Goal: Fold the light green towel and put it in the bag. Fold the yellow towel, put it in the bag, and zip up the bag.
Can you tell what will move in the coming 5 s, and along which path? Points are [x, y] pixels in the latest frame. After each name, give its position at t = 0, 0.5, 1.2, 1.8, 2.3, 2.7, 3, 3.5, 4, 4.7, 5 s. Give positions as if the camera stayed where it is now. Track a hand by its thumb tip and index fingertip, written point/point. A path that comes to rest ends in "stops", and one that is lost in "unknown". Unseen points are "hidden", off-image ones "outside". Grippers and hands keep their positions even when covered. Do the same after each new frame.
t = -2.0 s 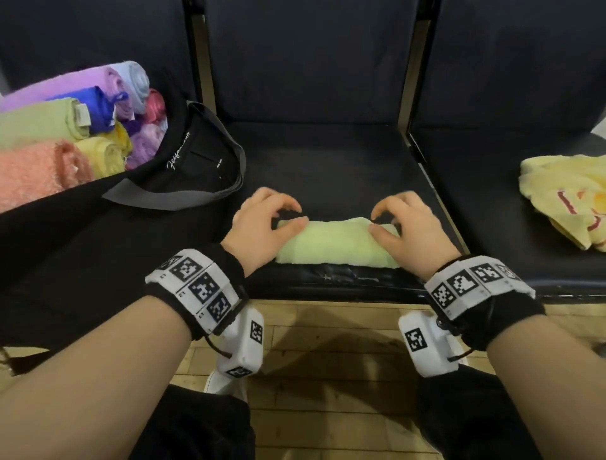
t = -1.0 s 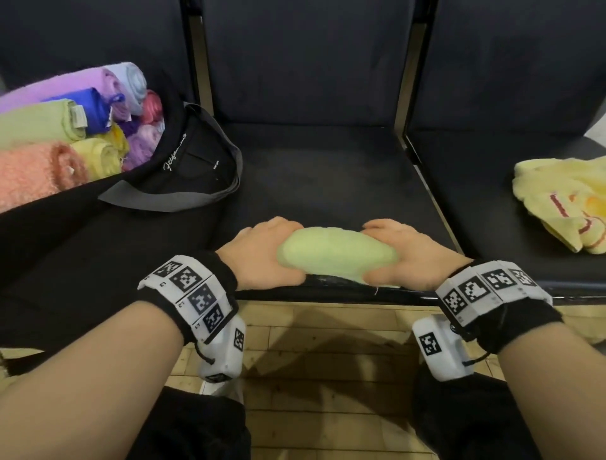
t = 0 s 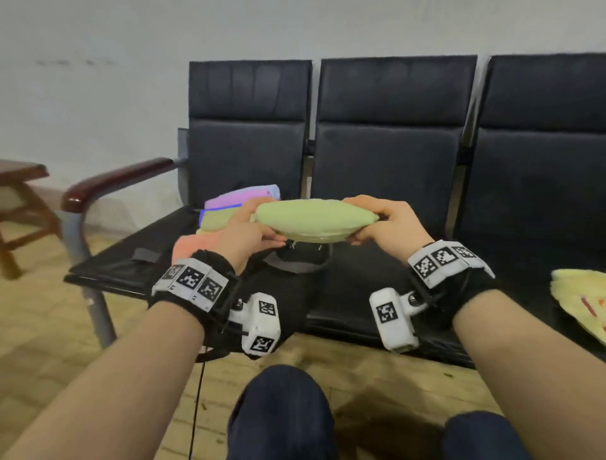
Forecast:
light green towel: [314, 219] [232, 208] [227, 234] [234, 232] [208, 229] stops
yellow striped towel: [583, 299] [583, 299] [583, 299] [583, 299] [583, 299] [583, 299] [583, 299] outside [534, 186] [435, 220] [439, 228]
left hand: [272, 240]/[283, 206] [189, 190]/[190, 187] [196, 233]/[190, 222] [200, 223]/[187, 226] [264, 203]/[264, 217] [456, 216]/[450, 216] [565, 274]/[562, 267] [580, 273]/[591, 277] [527, 122]/[526, 118] [426, 149]/[415, 122] [437, 162]/[443, 157]
right hand: [365, 242]/[344, 208] [256, 215]/[243, 186] [255, 229]/[234, 220] [254, 232]/[234, 218] [308, 215]/[291, 202] [522, 254]/[506, 240] outside outside [515, 155]/[532, 143] [451, 141]/[456, 150] [436, 155]/[449, 150]

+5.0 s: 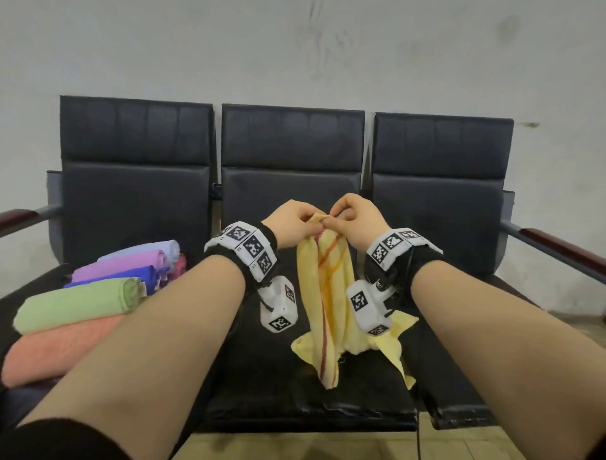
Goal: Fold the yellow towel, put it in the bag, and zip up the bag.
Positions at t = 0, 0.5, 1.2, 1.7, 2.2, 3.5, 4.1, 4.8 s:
yellow striped towel: [329, 302] [291, 273] [326, 306] [297, 266] [297, 311] [304, 297] [269, 275] [282, 268]
left hand: [324, 228]/[330, 221] [226, 177]/[238, 166] [302, 197]/[300, 213] [243, 195]/[240, 195] [248, 196]/[245, 197] [299, 229]/[301, 232] [212, 178]/[218, 185] [195, 171]/[195, 177]
right hand: [323, 220]/[334, 216] [348, 269]/[356, 277] [341, 210]/[341, 212] [369, 252]/[366, 255] [340, 224]/[332, 226] [302, 239]/[314, 241] [330, 269]/[344, 276] [357, 227]/[363, 216]

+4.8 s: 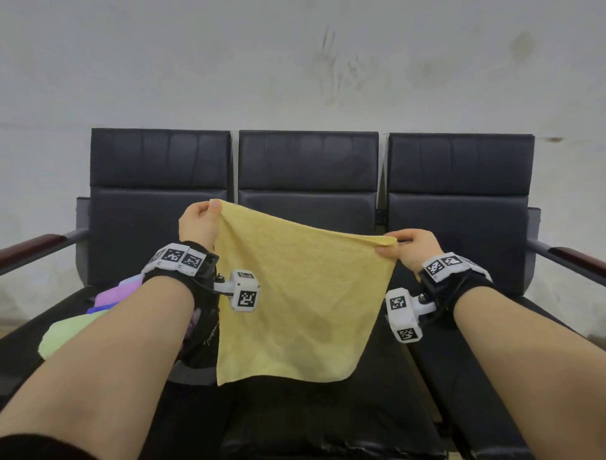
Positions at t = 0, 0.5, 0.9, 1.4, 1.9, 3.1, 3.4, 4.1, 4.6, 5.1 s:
yellow striped towel: [299, 299] [307, 293] [317, 324] [333, 327] [335, 328] [352, 299] [356, 316] [337, 255] [326, 356] [325, 367]
right hand: [374, 251]/[380, 240] [392, 220]/[389, 223] [389, 231]/[391, 239] [337, 216]/[343, 222] [323, 239]/[337, 228] [410, 191]/[399, 193] [408, 194]/[400, 197] [366, 257]/[365, 254] [364, 390]/[366, 391] [362, 393]/[362, 395]

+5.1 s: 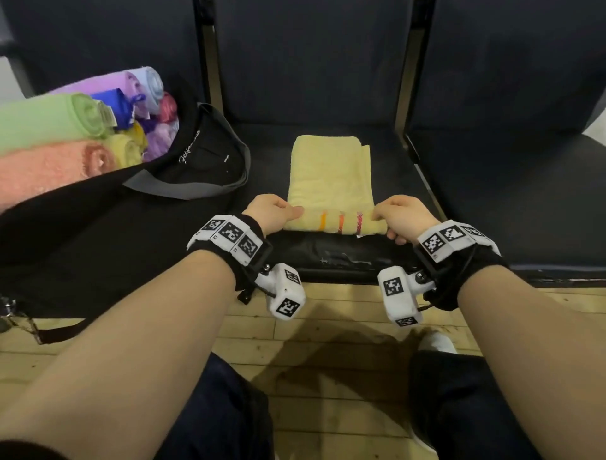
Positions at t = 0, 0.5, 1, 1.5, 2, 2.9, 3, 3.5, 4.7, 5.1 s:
yellow striped towel: [331, 187] [332, 189] [331, 192] [330, 190] [330, 191] [334, 203] [334, 201] [338, 217] [344, 218] [339, 212]
left hand: [304, 205]/[293, 211] [310, 209]/[301, 213] [302, 216]/[301, 209] [309, 218]/[313, 224] [299, 210]/[306, 217] [315, 236]/[316, 223] [307, 217]/[309, 211] [316, 206]/[313, 201] [314, 233]/[315, 201] [310, 208]/[307, 187]
right hand: [374, 213]/[374, 217] [380, 222]/[384, 227] [366, 221]/[383, 213] [367, 235]/[357, 222] [375, 212]/[366, 200] [367, 231]/[368, 229] [370, 218]/[370, 201] [368, 205]/[370, 210] [372, 235]/[361, 220] [366, 237]/[355, 196]

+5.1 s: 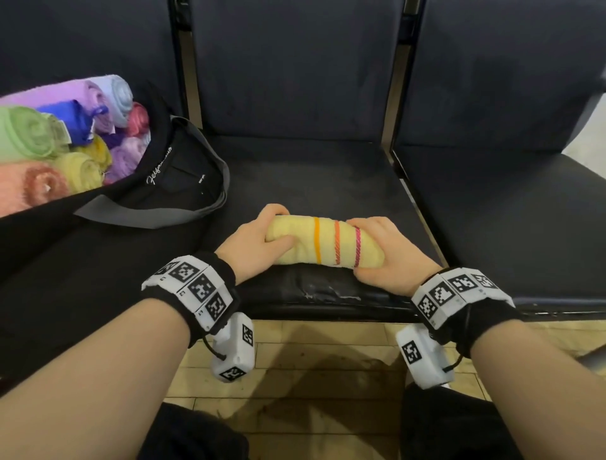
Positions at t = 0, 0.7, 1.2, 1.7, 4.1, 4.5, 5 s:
yellow striped towel: [325, 241] [179, 129] outside outside outside stops
black duffel bag: [95, 254] [95, 254] [95, 254] [95, 254] hidden [109, 282] [64, 255]
left hand: [293, 237]/[290, 213] [143, 168]/[119, 98] outside outside unknown
right hand: [354, 268]/[342, 223] [276, 173]/[246, 79] outside [8, 47]/outside unknown

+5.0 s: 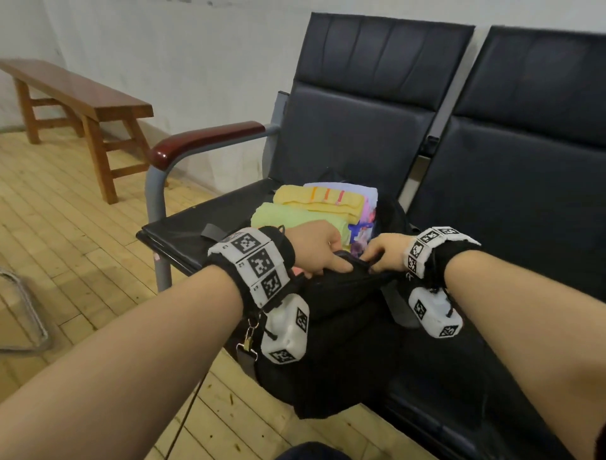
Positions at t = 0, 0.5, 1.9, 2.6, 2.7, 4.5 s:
black duffel bag: [331, 327] [328, 297] [337, 270] [336, 264] [331, 263] [280, 298]
left hand: [352, 264]/[336, 262] [335, 205]/[322, 211] [346, 188]/[339, 190] [335, 183]/[338, 192] [322, 188]/[320, 193] [260, 155]/[257, 164]
right hand: [371, 272]/[360, 271] [385, 229]/[379, 228] [345, 179]/[339, 177] [369, 183]/[370, 174] [341, 181]/[342, 171] [281, 224]/[292, 197]

